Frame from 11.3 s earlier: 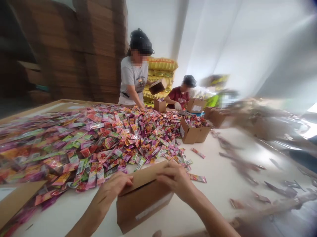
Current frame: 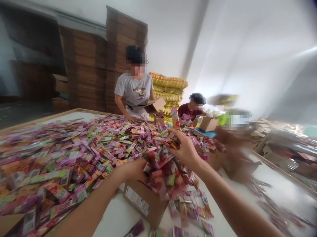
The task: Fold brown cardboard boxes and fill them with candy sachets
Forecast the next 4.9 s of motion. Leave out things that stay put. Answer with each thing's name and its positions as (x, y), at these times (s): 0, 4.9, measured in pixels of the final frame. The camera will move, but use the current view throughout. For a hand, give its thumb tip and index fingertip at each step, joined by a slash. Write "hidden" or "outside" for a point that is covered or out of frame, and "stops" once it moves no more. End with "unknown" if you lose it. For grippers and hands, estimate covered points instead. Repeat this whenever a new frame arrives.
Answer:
right hand: (171, 147)/(168, 130) (170, 209)/(171, 188)

